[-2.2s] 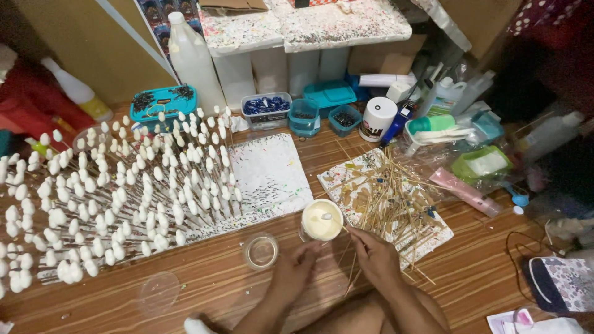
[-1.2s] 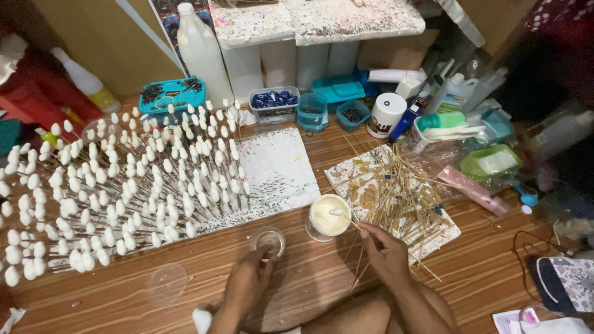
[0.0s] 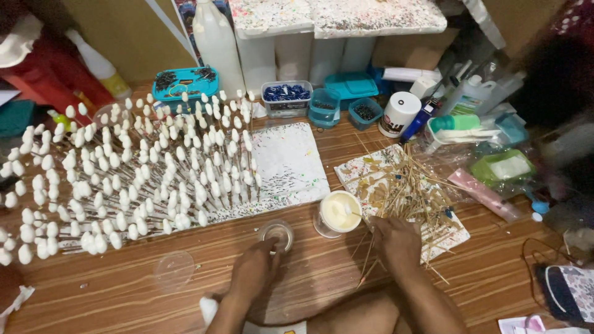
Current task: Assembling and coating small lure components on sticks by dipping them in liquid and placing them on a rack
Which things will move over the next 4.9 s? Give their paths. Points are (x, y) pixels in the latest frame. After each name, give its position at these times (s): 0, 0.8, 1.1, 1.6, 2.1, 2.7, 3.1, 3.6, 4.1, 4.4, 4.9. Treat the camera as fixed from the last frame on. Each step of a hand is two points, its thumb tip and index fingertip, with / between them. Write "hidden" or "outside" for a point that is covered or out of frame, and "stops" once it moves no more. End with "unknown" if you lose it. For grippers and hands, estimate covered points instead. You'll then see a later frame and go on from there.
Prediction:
wooden stick with white-coated lure: (360, 215) (299, 231) (290, 234) (346, 229) (370, 212) (369, 210) (380, 214) (386, 223) (370, 210) (358, 212) (286, 241)
left hand: (278, 254)/(277, 242) (252, 261)/(248, 261) (250, 262)/(244, 263) (254, 267)/(248, 265) (261, 265)/(249, 265) (261, 266)/(248, 273) (262, 267)/(248, 270) (261, 265)/(252, 268) (262, 266)/(248, 267) (255, 268)/(249, 262) (255, 265)/(251, 263)
right hand: (374, 226)/(373, 219) (317, 237)/(310, 227) (309, 239)/(301, 236) (356, 241)/(351, 232) (384, 227)/(379, 219) (385, 226)/(383, 215) (389, 228)/(386, 219) (392, 230)/(388, 223) (386, 226)/(384, 217) (373, 225)/(368, 216) (292, 243)/(292, 242)

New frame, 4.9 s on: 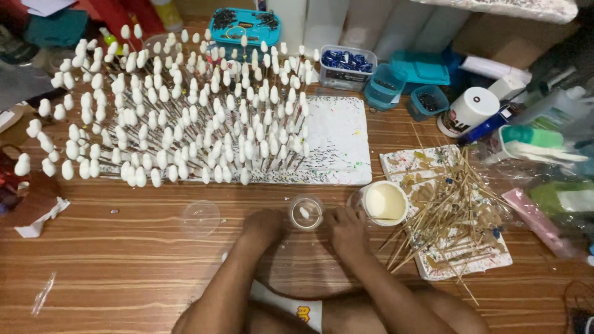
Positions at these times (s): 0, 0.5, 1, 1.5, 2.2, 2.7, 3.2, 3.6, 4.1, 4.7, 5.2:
wooden stick with white-coated lure: (318, 215) (315, 215) (315, 214) (333, 223) (332, 217) (326, 216) (325, 216) (333, 222) (331, 223) (325, 218) (327, 215)
right hand: (325, 218)/(324, 218) (324, 221)/(321, 217) (326, 224)/(322, 218) (344, 237)/(340, 227) (343, 232)/(339, 221) (337, 230)/(334, 222) (339, 231)/(333, 224) (341, 230)/(337, 225) (342, 232)/(338, 225) (337, 230)/(332, 223) (338, 230)/(334, 221)

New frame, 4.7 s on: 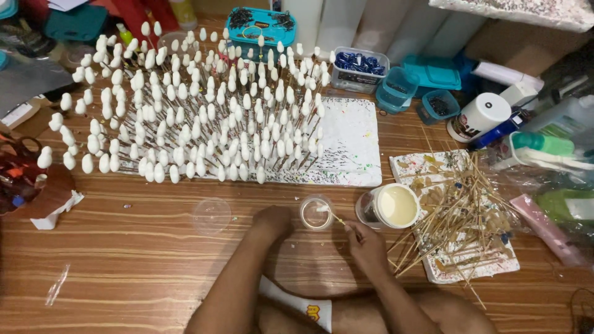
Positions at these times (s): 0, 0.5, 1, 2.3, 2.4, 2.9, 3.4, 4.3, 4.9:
wooden stick with white-coated lure: (338, 218) (340, 216) (345, 209) (323, 159) stops
left hand: (299, 225)/(288, 229) (288, 228)/(286, 226) (287, 229)/(286, 227) (294, 225)/(288, 221) (293, 225)/(287, 221) (293, 226)/(288, 219) (295, 223)/(288, 221) (296, 235)/(291, 230) (309, 225)/(309, 219)
right hand: (348, 230)/(343, 223) (350, 230)/(346, 221) (353, 224)/(349, 213) (323, 171)/(326, 169) (322, 170)/(325, 168) (322, 169)/(324, 166) (321, 170)/(323, 167) (363, 210)/(364, 200) (425, 248)/(419, 241)

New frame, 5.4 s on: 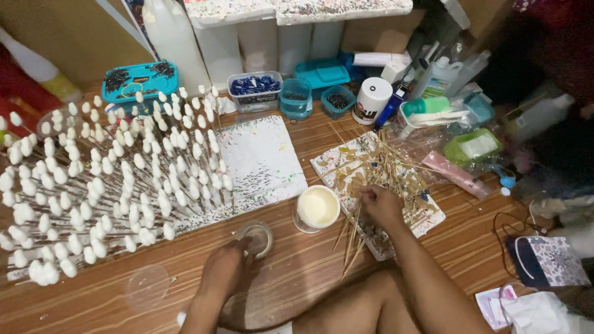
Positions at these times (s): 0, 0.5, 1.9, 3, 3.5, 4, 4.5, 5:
wooden stick with tan lure: hidden hidden hidden hidden (369, 200) (347, 263) (307, 271) (296, 250)
left hand: (254, 256)/(251, 242) (253, 247)/(254, 234) (253, 255)/(255, 245) (255, 253)/(254, 241) (254, 255)/(254, 241) (279, 249)/(276, 221) (261, 237)/(266, 223) (265, 241)/(267, 226)
right hand: (365, 198)/(362, 193) (364, 195)/(357, 190) (362, 204)/(365, 205) (356, 185)/(360, 184) (363, 185)/(357, 191) (312, 225)/(305, 226) (286, 242)/(275, 232) (286, 248)/(283, 239)

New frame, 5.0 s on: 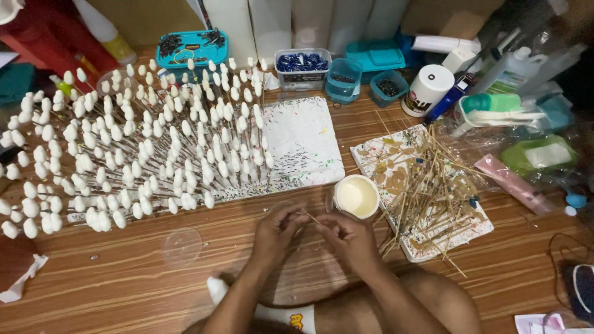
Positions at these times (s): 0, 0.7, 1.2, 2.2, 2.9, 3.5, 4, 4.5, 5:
wooden stick with tan lure: (332, 234) (343, 238) (343, 230) (342, 230) (329, 243) (329, 239) (333, 257) (365, 246) (354, 221)
left hand: (302, 219)/(305, 205) (305, 221)/(309, 210) (302, 220)/(306, 211) (305, 226)/(310, 208) (305, 225)/(315, 210) (308, 224)/(315, 209) (308, 223)/(318, 214) (299, 218)/(304, 207) (299, 221)/(300, 206)
right hand: (322, 230)/(320, 221) (331, 231)/(320, 218) (322, 223)/(318, 219) (322, 224)/(316, 214) (322, 222)/(320, 234) (319, 224)/(313, 225) (321, 222)/(318, 230) (344, 242)/(327, 220) (376, 227)/(361, 220)

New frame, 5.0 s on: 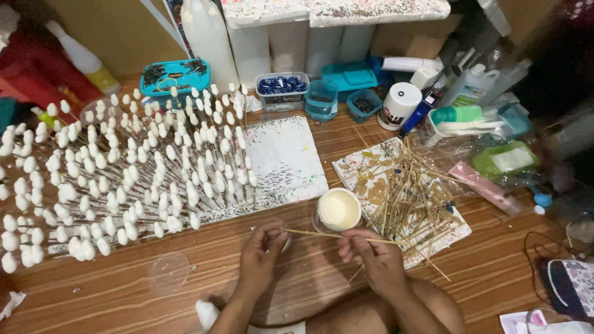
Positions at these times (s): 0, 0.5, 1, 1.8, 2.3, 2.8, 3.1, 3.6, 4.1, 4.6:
wooden stick with tan lure: (334, 236) (333, 249) (334, 251) (371, 218) (359, 212) (357, 210) (356, 210) (357, 210) (356, 211) (382, 219)
left hand: (283, 240)/(283, 226) (278, 236)/(277, 219) (277, 239)/(276, 220) (293, 245)/(293, 233) (292, 248)/(292, 237) (294, 249)/(294, 240) (292, 249)/(295, 239) (295, 250)/(296, 242) (297, 252)/(297, 248) (348, 242)/(354, 238)
right hand: (355, 240)/(342, 235) (342, 258)/(333, 248) (341, 260)/(331, 250) (374, 217)/(366, 215) (353, 214)/(348, 214) (353, 211)/(348, 213) (357, 209)/(351, 209) (360, 212)/(354, 208) (361, 214)/(353, 208) (400, 225)/(389, 221)

